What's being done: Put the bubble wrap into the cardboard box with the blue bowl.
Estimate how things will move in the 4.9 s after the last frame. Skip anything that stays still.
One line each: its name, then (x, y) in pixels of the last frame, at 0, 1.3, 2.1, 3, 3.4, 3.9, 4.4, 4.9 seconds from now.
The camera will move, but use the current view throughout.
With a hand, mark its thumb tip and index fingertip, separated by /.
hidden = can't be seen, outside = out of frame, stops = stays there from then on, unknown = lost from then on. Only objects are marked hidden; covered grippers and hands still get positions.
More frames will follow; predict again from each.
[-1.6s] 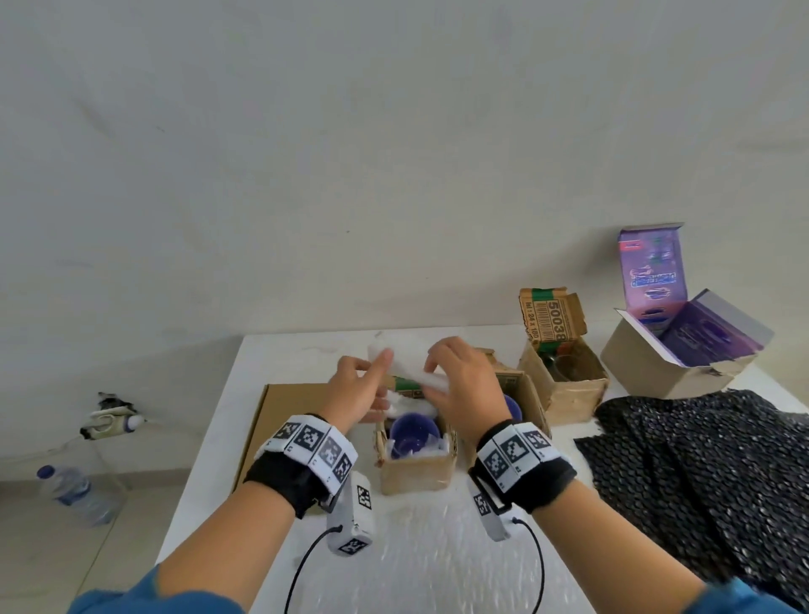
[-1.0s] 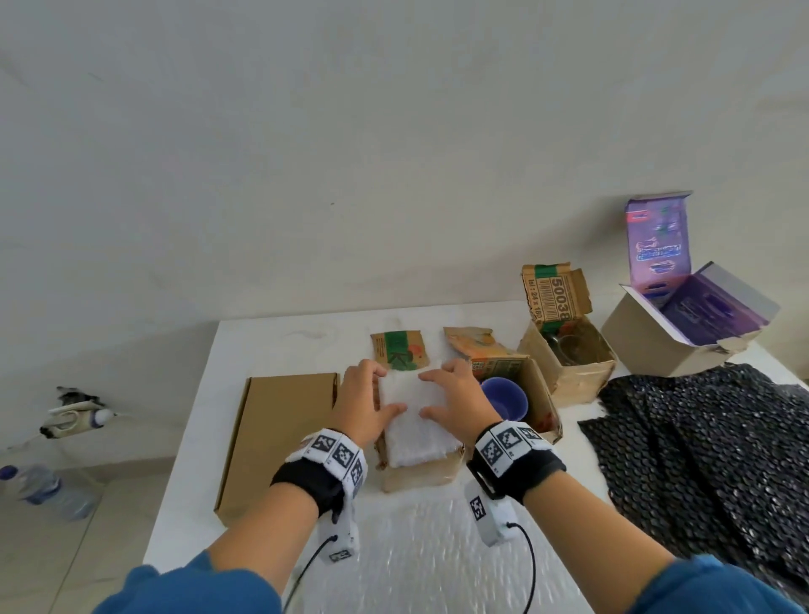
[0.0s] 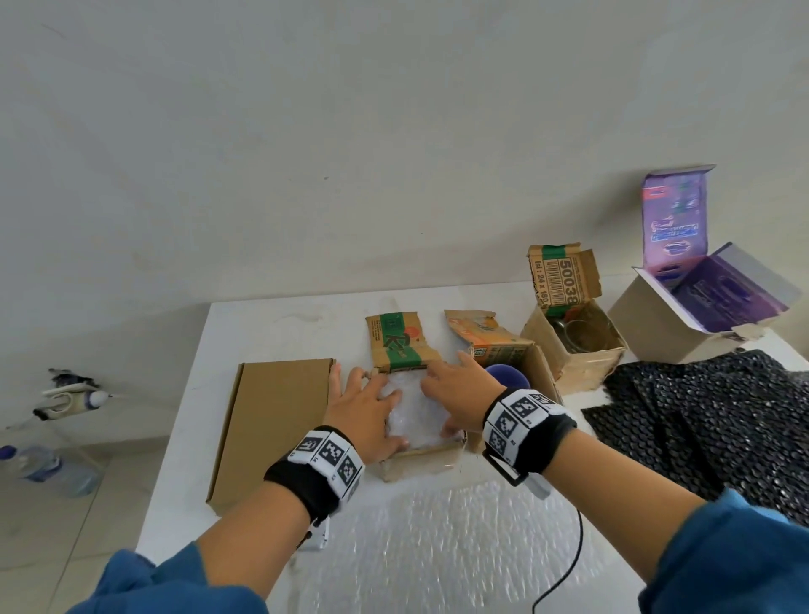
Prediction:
clear bubble wrap sheet: (416, 410) (436, 425) (436, 425) (436, 425) (436, 425) hidden hidden hidden
clear bubble wrap sheet: (436, 547) (508, 531) (538, 444) (441, 399) (418, 346) (413, 395) (420, 413) (423, 412)
left hand: (410, 435)/(399, 386) (472, 536)/(450, 507) (557, 410)/(520, 385) (446, 370)/(403, 315) (404, 312)/(375, 323) (410, 379)/(375, 348) (418, 422)/(405, 373) (417, 434)/(401, 380)
right hand: (442, 425)/(426, 384) (561, 525)/(583, 496) (556, 433)/(551, 418) (471, 413)/(468, 350) (431, 368)/(426, 332) (426, 403)/(431, 355) (431, 426)/(412, 370) (439, 429)/(417, 378)

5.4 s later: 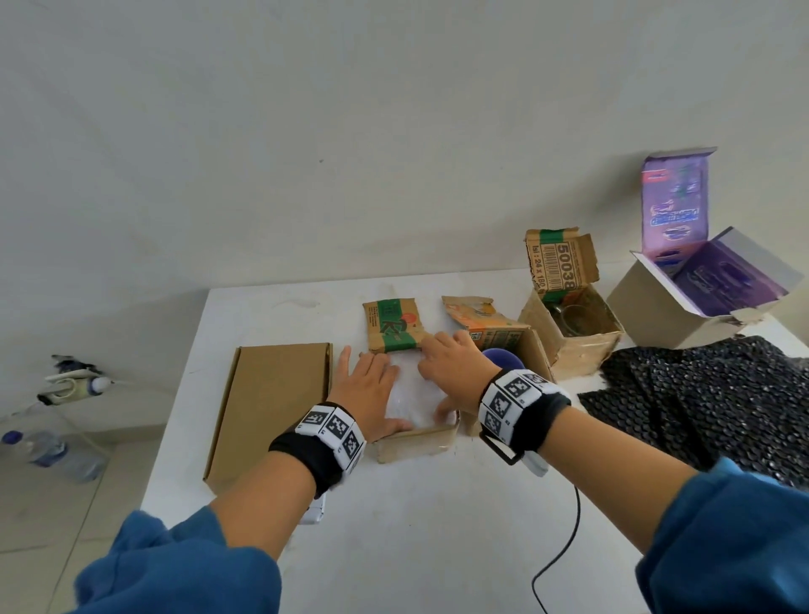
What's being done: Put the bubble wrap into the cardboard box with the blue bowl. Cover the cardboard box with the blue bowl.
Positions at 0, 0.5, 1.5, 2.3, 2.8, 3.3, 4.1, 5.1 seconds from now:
clear bubble wrap sheet: (413, 392) (408, 395) (383, 385) (375, 386) (390, 394) (384, 364) (384, 364) hidden
cardboard box with green-striped lid: (415, 434) (415, 434) (415, 434) (401, 426) (407, 428) (410, 419) (382, 394) (380, 413)
left hand: (414, 417)/(397, 360) (414, 418)/(396, 367) (400, 412)/(377, 351) (386, 413)/(375, 358) (389, 414)/(377, 359) (364, 330)/(363, 327) (344, 308)/(344, 302) (354, 382)/(338, 375)
right hand: (432, 412)/(426, 370) (439, 405)/(436, 397) (388, 417)/(379, 356) (388, 429)/(372, 367) (432, 424)/(384, 373) (441, 377)/(432, 338) (415, 321)/(414, 328) (407, 399)/(423, 377)

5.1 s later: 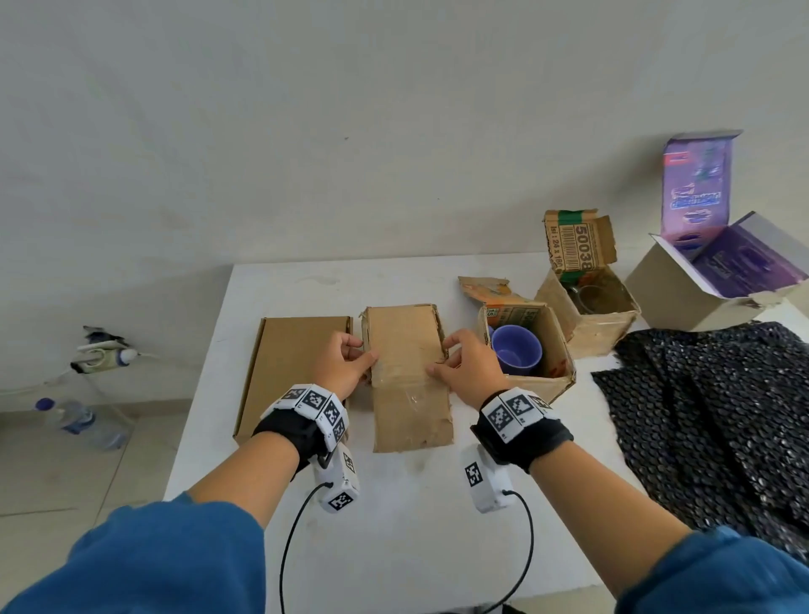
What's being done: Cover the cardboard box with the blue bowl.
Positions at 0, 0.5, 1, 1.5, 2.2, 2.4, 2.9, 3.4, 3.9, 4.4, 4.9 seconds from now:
cardboard box with green-striped lid: (406, 370) (408, 372) (407, 343) (401, 320) (400, 315) (402, 318) (400, 315) (399, 313) (397, 314) (395, 315) (389, 324)
left hand: (376, 350)/(361, 343) (380, 359)/(370, 332) (384, 315)/(376, 303) (374, 289)/(362, 285) (383, 297)/(363, 281) (390, 303)/(363, 280) (386, 299)/(359, 281) (386, 297)/(359, 280) (387, 298)/(360, 280) (387, 298)/(359, 282) (387, 339)/(359, 298)
right hand: (427, 367)/(442, 347) (428, 370)/(443, 330) (419, 325)/(447, 306) (427, 315)/(446, 317) (404, 332)/(405, 341) (405, 338)/(406, 354) (418, 346)/(422, 350) (399, 320)/(432, 279) (394, 331)/(426, 289) (390, 341)/(422, 295) (394, 341)/(417, 274)

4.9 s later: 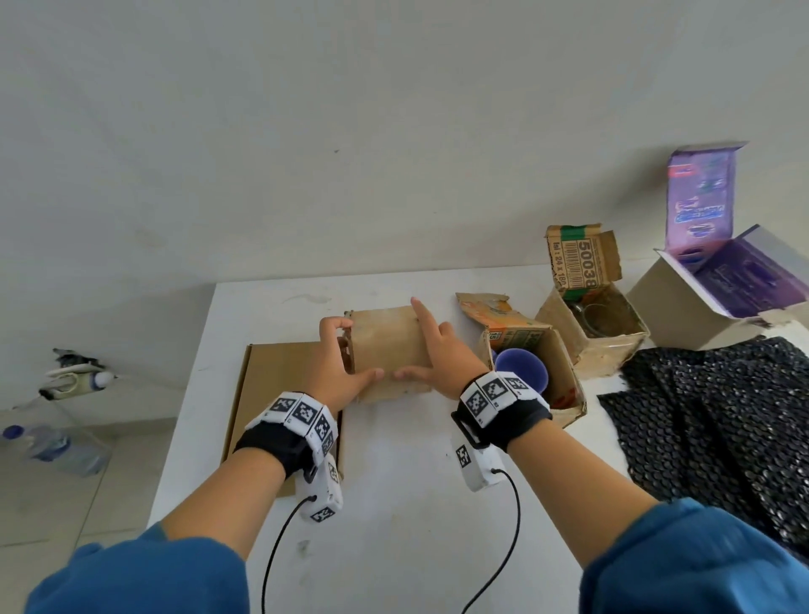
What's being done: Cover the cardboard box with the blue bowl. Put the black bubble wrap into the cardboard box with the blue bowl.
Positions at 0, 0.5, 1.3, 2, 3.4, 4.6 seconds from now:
cardboard box with green-striped lid: (386, 351) (386, 371) (375, 373) stops
black bubble wrap sheet: hidden hidden hidden (770, 458) (764, 370) (600, 363)
left hand: (384, 370)/(353, 327) (372, 411)/(365, 368) (646, 351)/(635, 335) (756, 430)/(692, 390) (771, 351)/(749, 328) (566, 306)/(583, 321)
right hand: (392, 373)/(416, 299) (405, 413)/(414, 370) (691, 360)/(684, 348) (807, 444)/(803, 414) (788, 336)/(793, 302) (645, 279)/(624, 311)

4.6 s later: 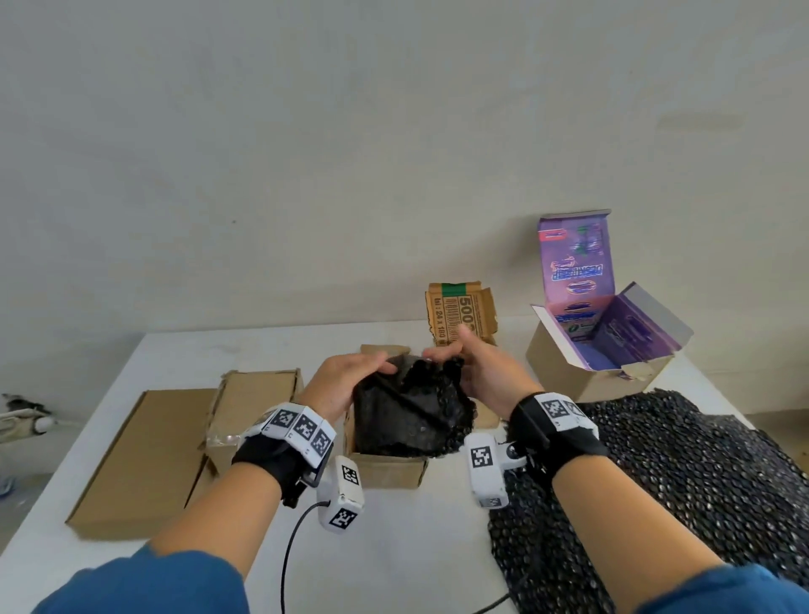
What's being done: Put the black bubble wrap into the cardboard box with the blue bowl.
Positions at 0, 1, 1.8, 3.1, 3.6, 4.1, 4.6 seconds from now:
black bubble wrap sheet: (411, 409) (392, 440) (407, 448) (409, 445) (411, 449) (412, 446) (401, 447)
left hand: (385, 356)/(397, 370) (385, 417)/(398, 408) (419, 451)/(425, 432) (410, 449)/(418, 425) (408, 445)/(414, 434) (406, 446)/(406, 452) (425, 410)/(416, 422)
right hand: (454, 331)/(434, 360) (420, 416)/(427, 399) (425, 416)/(426, 401) (425, 417)/(424, 403) (423, 416)/(420, 402) (425, 417)/(422, 404) (457, 414)/(452, 405)

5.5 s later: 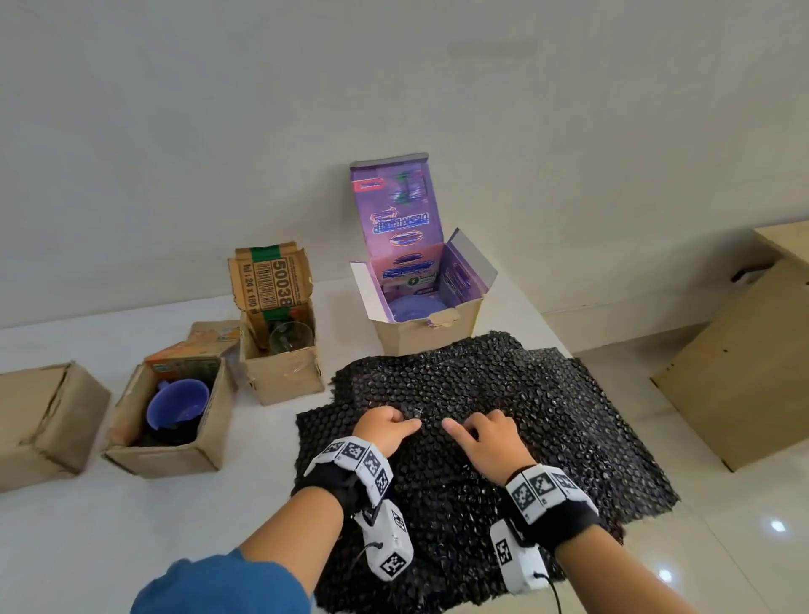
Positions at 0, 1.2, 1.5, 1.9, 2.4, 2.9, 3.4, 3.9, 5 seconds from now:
black bubble wrap sheet: (434, 462) (181, 379) (165, 339) (190, 362) (180, 361) (190, 360) (196, 368) (198, 373) (194, 376)
left hand: (421, 420)/(408, 432) (173, 361)/(178, 344) (125, 367)/(118, 351) (143, 402)/(153, 372) stops
right hand: (445, 423)/(464, 430) (179, 386)/(196, 344) (167, 341)/(177, 330) (204, 359)/(198, 339) (182, 366)/(187, 337) (166, 400)/(176, 355) (191, 406)/(212, 366) (200, 368)/(214, 359) (209, 370)/(212, 373)

